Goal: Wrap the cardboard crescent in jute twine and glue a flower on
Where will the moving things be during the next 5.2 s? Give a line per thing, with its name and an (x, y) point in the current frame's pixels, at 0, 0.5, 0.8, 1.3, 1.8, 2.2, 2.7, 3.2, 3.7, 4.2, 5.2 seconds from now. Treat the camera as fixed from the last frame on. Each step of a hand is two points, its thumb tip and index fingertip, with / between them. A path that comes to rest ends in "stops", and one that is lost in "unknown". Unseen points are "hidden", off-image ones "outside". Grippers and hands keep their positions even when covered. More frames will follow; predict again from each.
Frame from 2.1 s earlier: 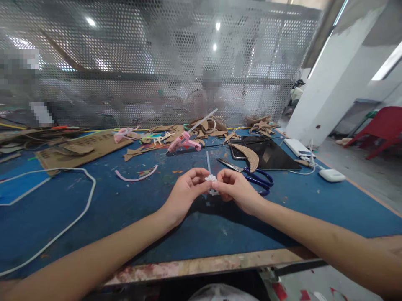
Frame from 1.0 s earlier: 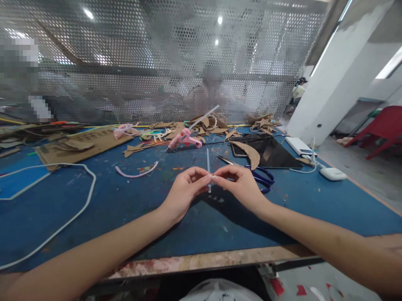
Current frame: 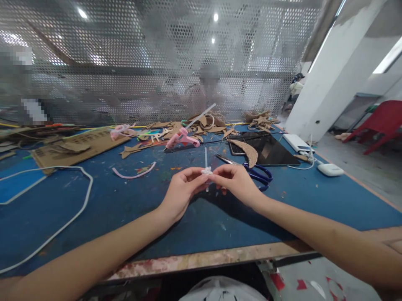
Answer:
white pipe-cleaner flower: (207, 173) (210, 177) (202, 165) (209, 177) (206, 175) (207, 175) (211, 182) (207, 177) (214, 178) (215, 183) (211, 174)
left hand: (211, 174)/(207, 173) (213, 180)/(212, 178) (205, 168)/(204, 168) (215, 180)/(212, 174) (211, 177)/(207, 177) (210, 175)/(206, 173) (213, 181)/(209, 183) (212, 178)/(208, 176) (217, 182)/(213, 177) (219, 186)/(214, 184) (213, 178)/(203, 169)
right hand: (208, 178)/(211, 180) (210, 179)/(216, 182) (211, 168)/(212, 191) (212, 171)/(218, 182) (223, 165)/(221, 163) (215, 171)/(217, 171) (218, 178)/(213, 183) (214, 183)/(206, 176) (211, 177)/(210, 177) (212, 177)/(211, 181) (208, 176)/(211, 179)

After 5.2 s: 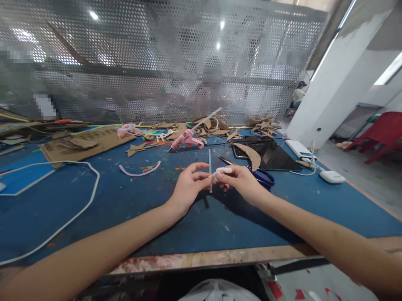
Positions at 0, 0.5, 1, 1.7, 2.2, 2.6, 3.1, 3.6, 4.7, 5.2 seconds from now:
white pipe-cleaner flower: (217, 175) (219, 179) (215, 181) (215, 176) (219, 177) (215, 175) (215, 183) (218, 188) (214, 190) (215, 192)
left hand: (220, 178)/(209, 169) (219, 181)/(204, 173) (219, 179)/(205, 173) (218, 181)/(202, 175) (218, 182)/(220, 173) (215, 176)/(214, 173) (219, 179)/(215, 178) (219, 183)/(212, 177) (210, 180)/(203, 173) (207, 176)/(196, 169)
right hand: (215, 176)/(217, 179) (219, 178)/(215, 180) (234, 199)/(225, 195) (224, 176)/(224, 181) (225, 178)/(222, 180) (224, 178)/(217, 179) (216, 195)/(209, 178) (219, 182)/(218, 185) (228, 163)/(211, 188) (227, 163)/(210, 190)

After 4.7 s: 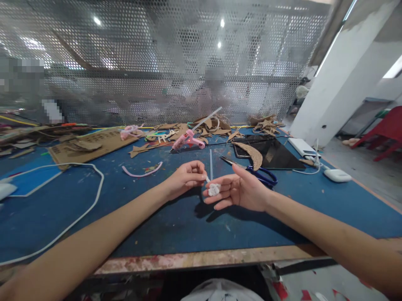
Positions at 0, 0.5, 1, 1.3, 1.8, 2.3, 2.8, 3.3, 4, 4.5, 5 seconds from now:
white pipe-cleaner flower: (214, 190) (214, 192) (213, 176) (208, 179) (210, 184) (201, 191) (196, 190) (193, 192) (193, 195) hidden hidden
blue-handled scissors: (256, 174) (256, 174) (256, 174) (256, 174) (248, 175) (261, 195) (245, 196) (237, 195) (236, 196) (227, 194) (224, 191)
left hand: (210, 180)/(203, 174) (207, 176)/(196, 170) (213, 171)/(211, 165) (207, 178)/(211, 179) (209, 187)/(213, 184) (202, 197)/(208, 186) (202, 198)/(205, 180) (200, 199)/(203, 180) (194, 198)/(200, 185) (192, 200)/(199, 183) (192, 200)/(199, 183)
right hand: (227, 163)/(210, 188) (226, 163)/(210, 190) (220, 180)/(205, 179) (222, 184)/(220, 163) (263, 184)/(261, 182) (256, 201)/(274, 198) (238, 204)/(258, 197) (229, 203)/(249, 198) (226, 206)/(247, 197) (217, 209)/(238, 190) (221, 198)/(234, 190)

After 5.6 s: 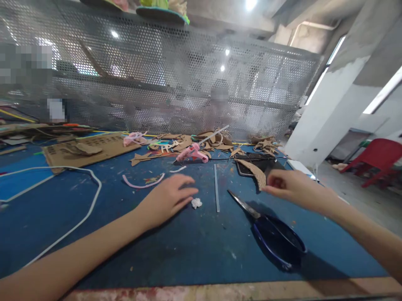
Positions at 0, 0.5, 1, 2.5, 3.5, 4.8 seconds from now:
white pipe-cleaner flower: (197, 203) (188, 188) (181, 175) (189, 192) (192, 187) (192, 179)
pink hot glue gun: (193, 152) (191, 153) hidden (219, 186) (221, 183) (229, 185)
left hand: (190, 196)/(196, 193) (197, 207)/(201, 208) (181, 174)/(179, 175) (180, 197)/(183, 189) (189, 189)/(190, 191) (189, 180)/(189, 186)
right hand: (260, 190)/(266, 192) (192, 160)/(197, 159) unknown

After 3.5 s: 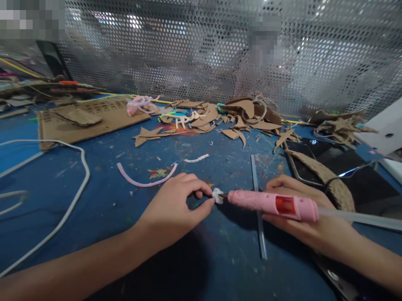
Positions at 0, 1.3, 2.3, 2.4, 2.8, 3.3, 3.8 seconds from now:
white pipe-cleaner flower: (217, 196) (219, 187) (219, 188) (219, 189) (218, 190) (212, 190) (224, 207)
pink hot glue gun: (275, 205) (304, 224) (306, 230) (308, 229) (303, 228) (290, 138) (219, 123)
left hand: (212, 200)/(213, 200) (214, 190)/(212, 197) (214, 192)/(210, 201) (215, 193)/(210, 202) (213, 192)/(208, 201) (207, 193)/(204, 202) (213, 207)/(210, 220)
right hand: (265, 208)/(263, 211) (284, 211)/(272, 203) (292, 203)/(288, 222) (292, 203)/(284, 216) (293, 203)/(288, 220) (277, 147)/(275, 160) (217, 135)/(222, 133)

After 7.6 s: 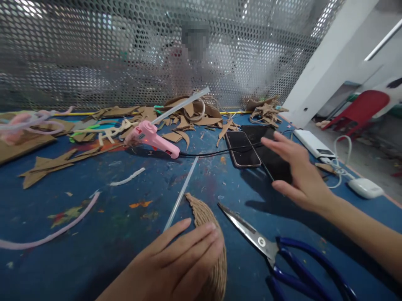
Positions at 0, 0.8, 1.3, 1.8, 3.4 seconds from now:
twine-wrapped cardboard crescent: (212, 242) hidden hidden (223, 240) hidden
right hand: (266, 185)/(262, 147) (248, 177)/(248, 147) (244, 180)/(244, 146) (262, 167)/(260, 146) (351, 199)/(331, 196)

